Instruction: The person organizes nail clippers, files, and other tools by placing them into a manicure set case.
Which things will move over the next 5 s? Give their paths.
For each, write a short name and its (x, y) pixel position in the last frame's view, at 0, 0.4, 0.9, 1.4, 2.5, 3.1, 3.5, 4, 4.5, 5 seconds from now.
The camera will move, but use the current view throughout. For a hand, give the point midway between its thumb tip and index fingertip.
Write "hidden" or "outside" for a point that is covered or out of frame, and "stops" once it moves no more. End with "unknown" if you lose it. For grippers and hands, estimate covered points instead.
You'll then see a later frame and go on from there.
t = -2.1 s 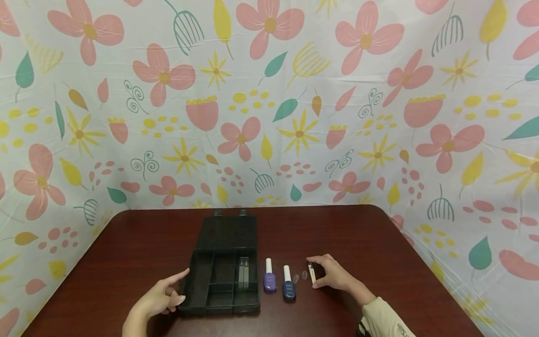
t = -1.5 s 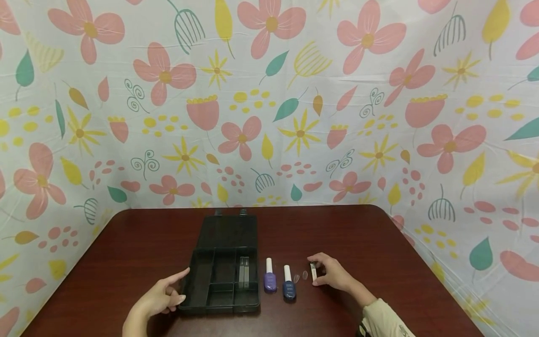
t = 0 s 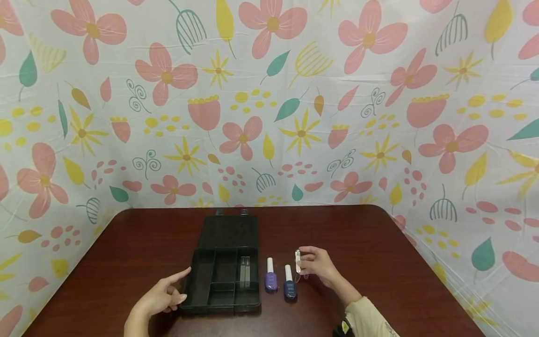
small silver nail clipper: (298, 261) (285, 256) (270, 251) (251, 254) (225, 271) (224, 276) stops
right hand: (307, 256) (294, 251) (278, 246) (262, 247) (233, 264) (232, 270) (233, 267) (241, 265) (262, 259) (277, 264)

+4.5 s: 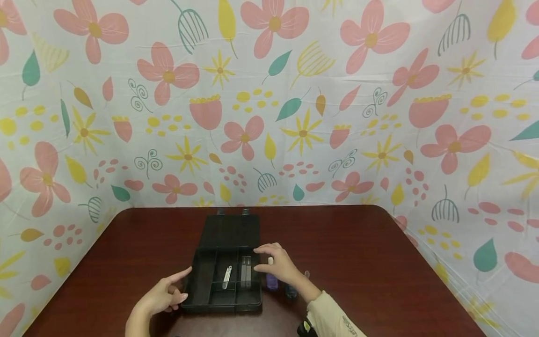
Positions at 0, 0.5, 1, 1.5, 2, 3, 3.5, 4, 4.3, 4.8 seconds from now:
clear false nail tip: (307, 274) (307, 274) (307, 274) (307, 274) (307, 274) (307, 275) (304, 270) (298, 265) (291, 263) (278, 266)
right hand: (263, 259) (278, 264) (292, 266) (306, 268) (315, 274) (315, 277) (313, 272) (306, 264) (299, 264) (286, 266)

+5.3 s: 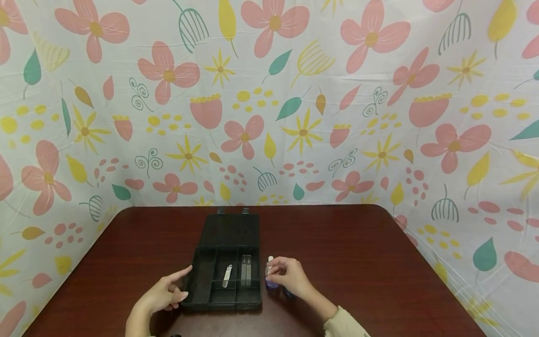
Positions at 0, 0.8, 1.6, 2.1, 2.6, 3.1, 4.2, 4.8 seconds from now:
clear false nail tip: (268, 271) (254, 288) (253, 292) (250, 299) stops
right hand: (276, 273) (261, 289) (260, 292) (262, 291) (270, 285) (284, 281) (306, 276) (307, 276)

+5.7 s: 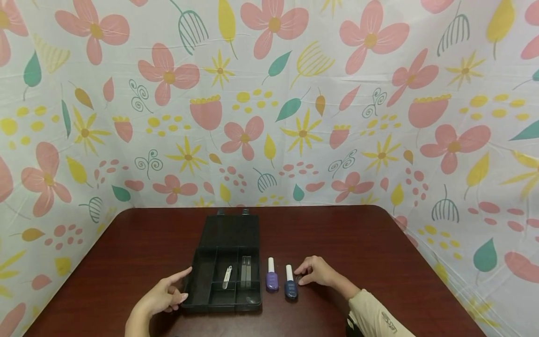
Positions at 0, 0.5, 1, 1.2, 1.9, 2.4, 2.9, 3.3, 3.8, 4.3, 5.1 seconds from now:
clear false nail tip: (298, 278) (298, 278) (298, 276) (299, 272) (294, 261) (284, 263) (273, 267) (261, 273) (251, 283) (248, 289) (242, 301)
right hand: (306, 279) (306, 279) (306, 276) (307, 272) (303, 262) (294, 263) (283, 269) (273, 274) (263, 283) stops

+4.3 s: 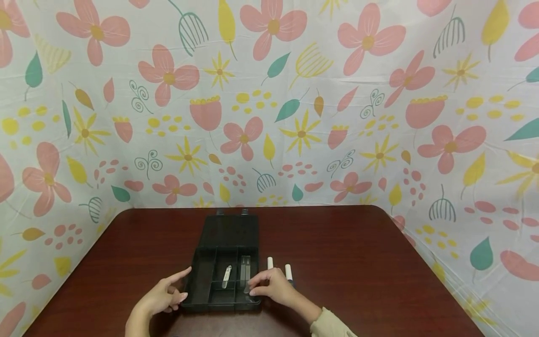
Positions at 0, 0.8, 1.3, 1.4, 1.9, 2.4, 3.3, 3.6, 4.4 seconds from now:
clear false nail tip: (248, 288) (241, 300) stops
right hand: (258, 288) (261, 286) (271, 281) (274, 280) (285, 279) (295, 279) stops

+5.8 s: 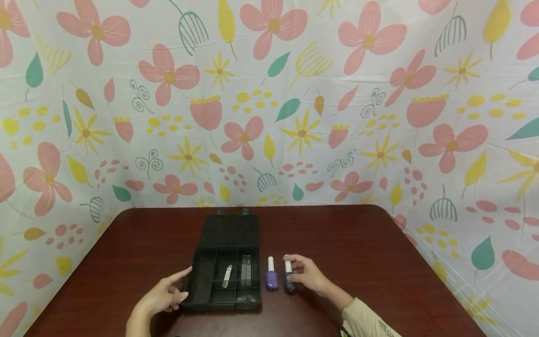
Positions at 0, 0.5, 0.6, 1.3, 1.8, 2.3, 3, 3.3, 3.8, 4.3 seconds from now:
dark blue nail polish bottle: (289, 278) (286, 273) (284, 273) (270, 270) (255, 270) (238, 266) (211, 271) (205, 278) (204, 288) (205, 290)
right hand: (294, 269) (292, 260) (291, 259) (277, 254) (265, 255) (248, 251) (223, 254) (215, 262) (211, 273) (214, 272)

